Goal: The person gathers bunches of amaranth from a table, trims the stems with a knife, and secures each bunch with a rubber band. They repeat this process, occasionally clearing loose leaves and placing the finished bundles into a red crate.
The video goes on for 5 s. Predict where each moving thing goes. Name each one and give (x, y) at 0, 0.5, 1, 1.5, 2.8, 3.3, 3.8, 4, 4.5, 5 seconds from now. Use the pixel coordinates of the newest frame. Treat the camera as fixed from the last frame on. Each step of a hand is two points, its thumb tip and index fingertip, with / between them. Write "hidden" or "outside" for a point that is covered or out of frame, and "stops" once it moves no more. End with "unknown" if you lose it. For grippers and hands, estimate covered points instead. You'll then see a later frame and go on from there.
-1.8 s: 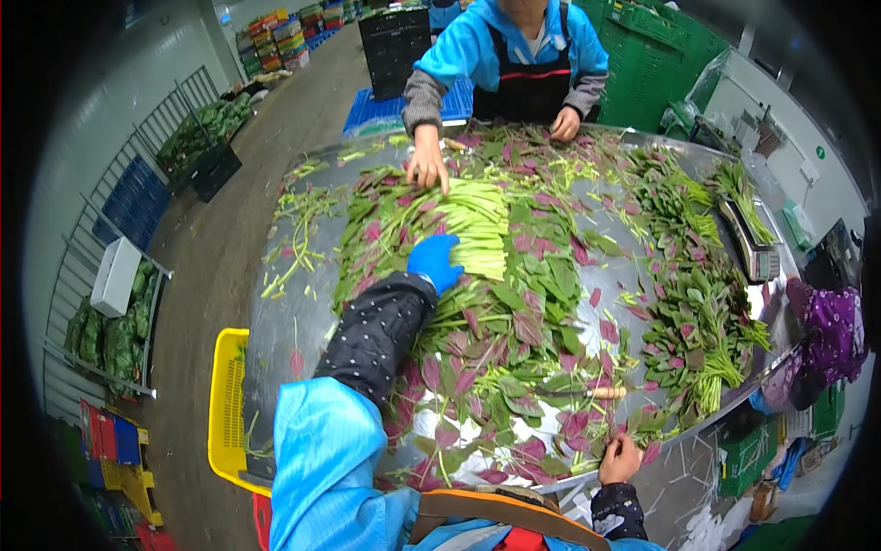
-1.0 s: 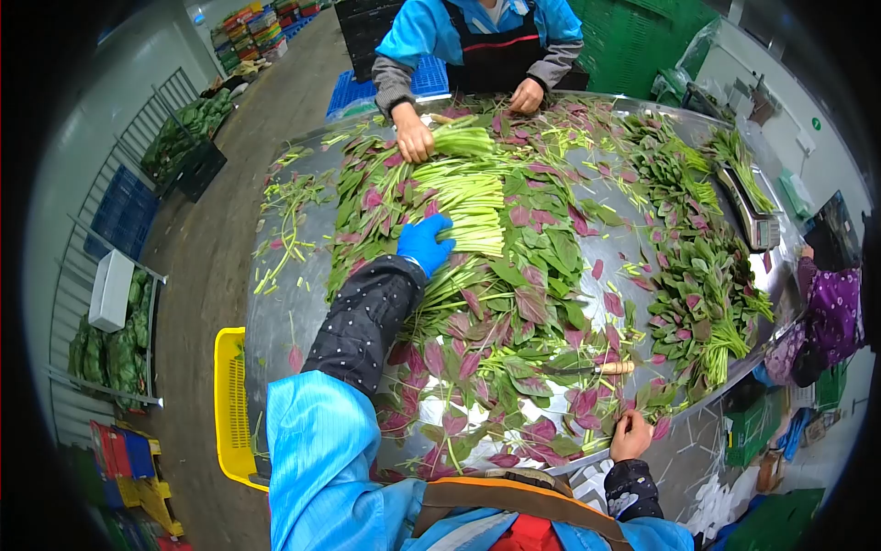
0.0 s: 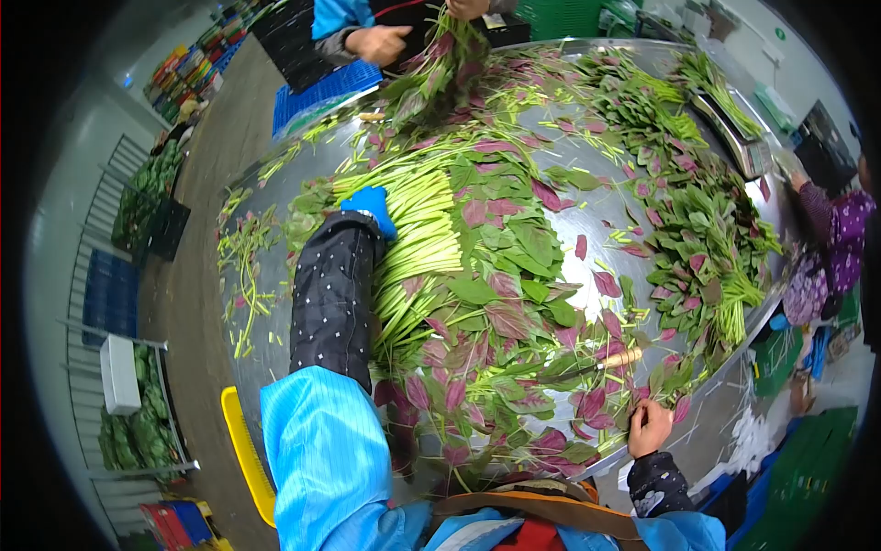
bunch of amaranth: (369, 193) (377, 191) (384, 195) (343, 200) (205, 227) (314, 492) (362, 502) (362, 504) (336, 505) (418, 506)
left hand: (390, 232)/(383, 195) (382, 219)/(375, 190) (376, 216)/(374, 191) (333, 210)/(330, 184) (236, 213)/(249, 190) (388, 457)/(399, 452) (443, 484)/(446, 483) (436, 486)/(442, 483) (427, 530)/(407, 517) (469, 470)/(488, 449)
right hand: (641, 410)/(642, 407) (644, 410)/(644, 407) (645, 409)/(646, 407) (644, 411)/(644, 409) (641, 412)/(642, 408) (596, 434)/(615, 400) (472, 534)/(461, 523) (461, 537)/(456, 524) (456, 534)/(451, 523) (484, 493)/(468, 500)

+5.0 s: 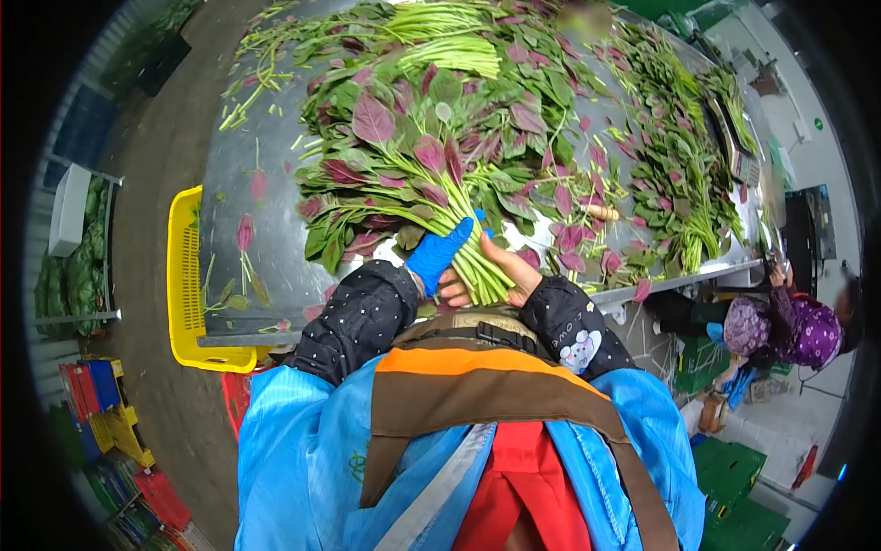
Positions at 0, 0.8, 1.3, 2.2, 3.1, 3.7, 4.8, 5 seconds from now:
bunch of amaranth: (427, 200) (434, 264) (441, 225) (467, 237) (444, 128) (476, 165) (556, 247) (551, 247)
wooden-handled knife: (582, 208) (582, 208) (592, 219) (557, 218) (589, 239) (568, 179) stops
left hand: (463, 225)/(479, 223) (487, 262)/(509, 240) (489, 203)/(499, 195) (517, 234)/(535, 224) (482, 90)/(497, 55) (458, 79)/(444, 36) (399, 144)/(400, 148) (465, 211)/(445, 212)
right hand: (477, 247)/(449, 267) (570, 218)/(557, 232) (597, 224)/(600, 217) (552, 216)/(551, 214) (594, 256)/(604, 221) (488, 207)/(498, 162) (576, 281)/(527, 262) (571, 280)/(519, 256)

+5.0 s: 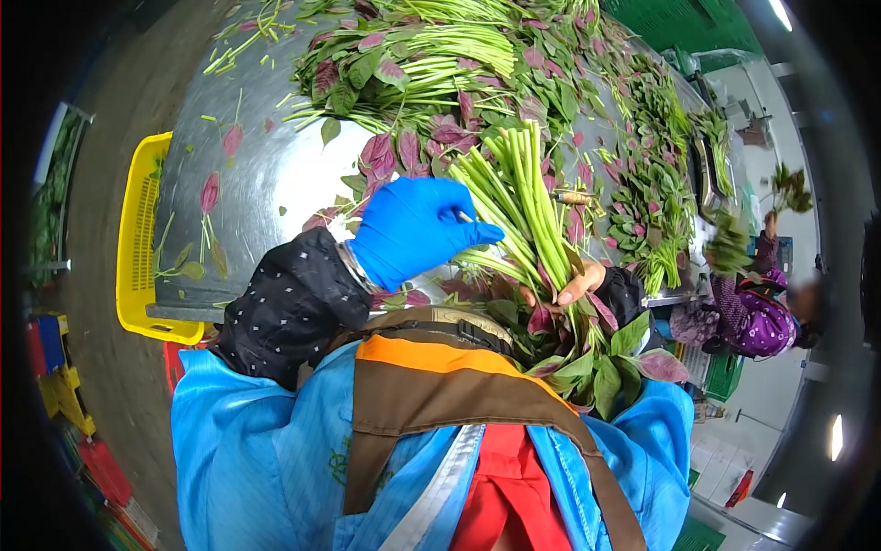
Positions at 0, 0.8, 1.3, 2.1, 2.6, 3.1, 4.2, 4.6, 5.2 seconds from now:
bunch of amaranth: (551, 269) (548, 271) (548, 329) (526, 184) (533, 173) (523, 208) stops
single thin amaranth stalk: (498, 248) (397, 170) (352, 153) (284, 131) stops
left hand: (482, 222)/(457, 217) (318, 123)/(319, 121) (458, 355)/(514, 271) (504, 297)/(512, 283) (505, 305)/(499, 286) (494, 302)/(490, 288) (495, 278)/(496, 262) (496, 304)/(501, 279) (497, 304)/(504, 279)
right hand: (566, 305)/(515, 271) (563, 300)/(512, 258) (551, 343)/(512, 336) (599, 254)/(606, 232) (505, 271)/(491, 262) (504, 283)/(498, 266) (501, 264)/(490, 252) (513, 274)/(501, 262) (518, 269)/(533, 278)

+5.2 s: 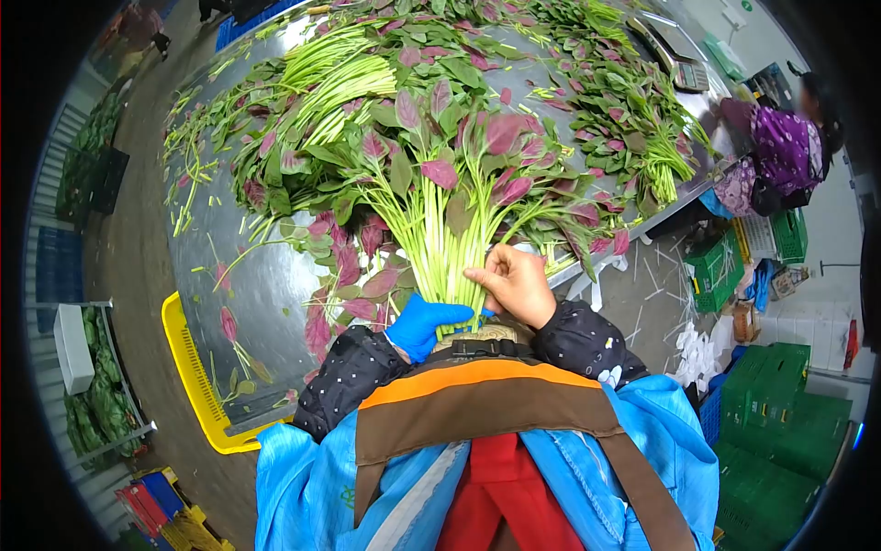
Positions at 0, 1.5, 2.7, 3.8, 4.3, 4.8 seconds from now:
left hand: (470, 309)/(474, 279) (477, 321)/(483, 283) (484, 324)/(489, 286) (480, 324)/(482, 282) (468, 323)/(479, 293) (471, 310)/(482, 284)
right hand: (473, 267)/(496, 267) (549, 315)/(536, 306) (490, 210)/(482, 209) (456, 248)/(439, 228) (467, 296)/(455, 288) (514, 263)/(501, 273)

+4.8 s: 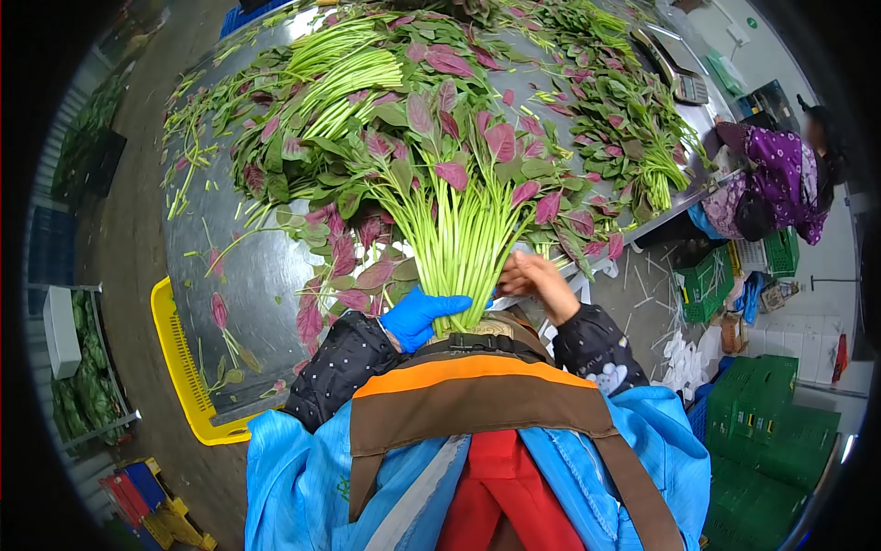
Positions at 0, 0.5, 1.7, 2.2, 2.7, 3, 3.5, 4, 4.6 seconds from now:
bunch of amaranth: (457, 207) (456, 211) (464, 185) (467, 188) (468, 191) (468, 191) (466, 192) (466, 190) (462, 179)
left hand: (468, 302)/(478, 278) (457, 300)/(457, 271) (462, 302)/(468, 290) (461, 301)/(466, 279) (459, 302)/(464, 276) (456, 302)/(459, 273) (461, 305)/(464, 279) (472, 300)/(479, 273) (487, 308)/(492, 287)
right hand: (511, 258)/(498, 268) (478, 267)/(468, 255) (461, 284)/(474, 269) (461, 282)/(468, 267) (461, 281)/(470, 268) (466, 278)/(468, 265) (462, 272)/(450, 261) (462, 271)/(450, 250) (455, 274)/(445, 253)

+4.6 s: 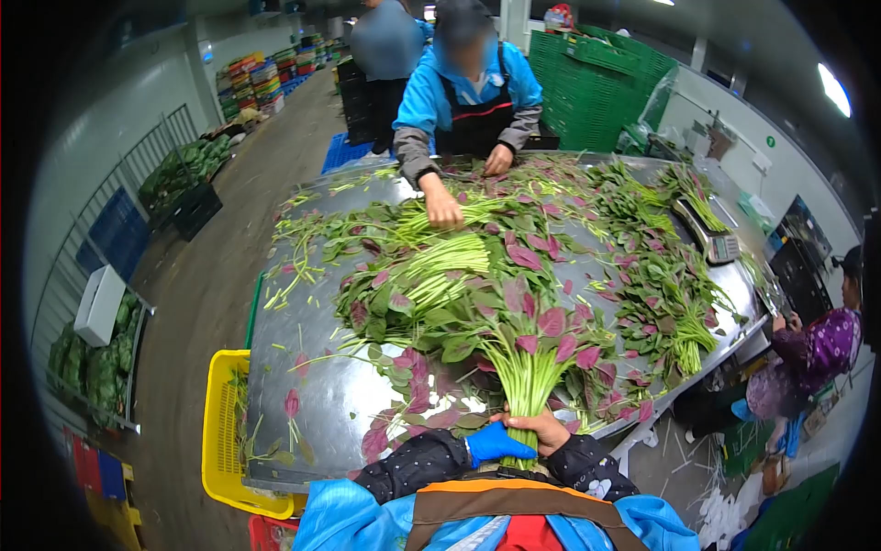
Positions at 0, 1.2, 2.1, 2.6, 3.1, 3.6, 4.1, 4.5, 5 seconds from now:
bunch of amaranth: (526, 355) (550, 353) (531, 363) (538, 363) (540, 369) (565, 361) (592, 358) (544, 373) (536, 371)
left hand: (530, 451)/(536, 438) (531, 451)/(539, 439) (527, 444)/(529, 432) (526, 440)/(527, 434) (521, 433)/(526, 422) (518, 430)/(524, 434) (512, 425)/(520, 431) (522, 429)/(528, 422) (532, 452)/(540, 432)
right hand: (511, 421)/(506, 407) (517, 418)/(514, 406) (524, 424)/(520, 412) (526, 426)/(528, 407) (534, 423)/(532, 413) (591, 399)/(592, 389) (667, 363)/(671, 354) (538, 415)/(535, 411) (524, 422)/(519, 413)

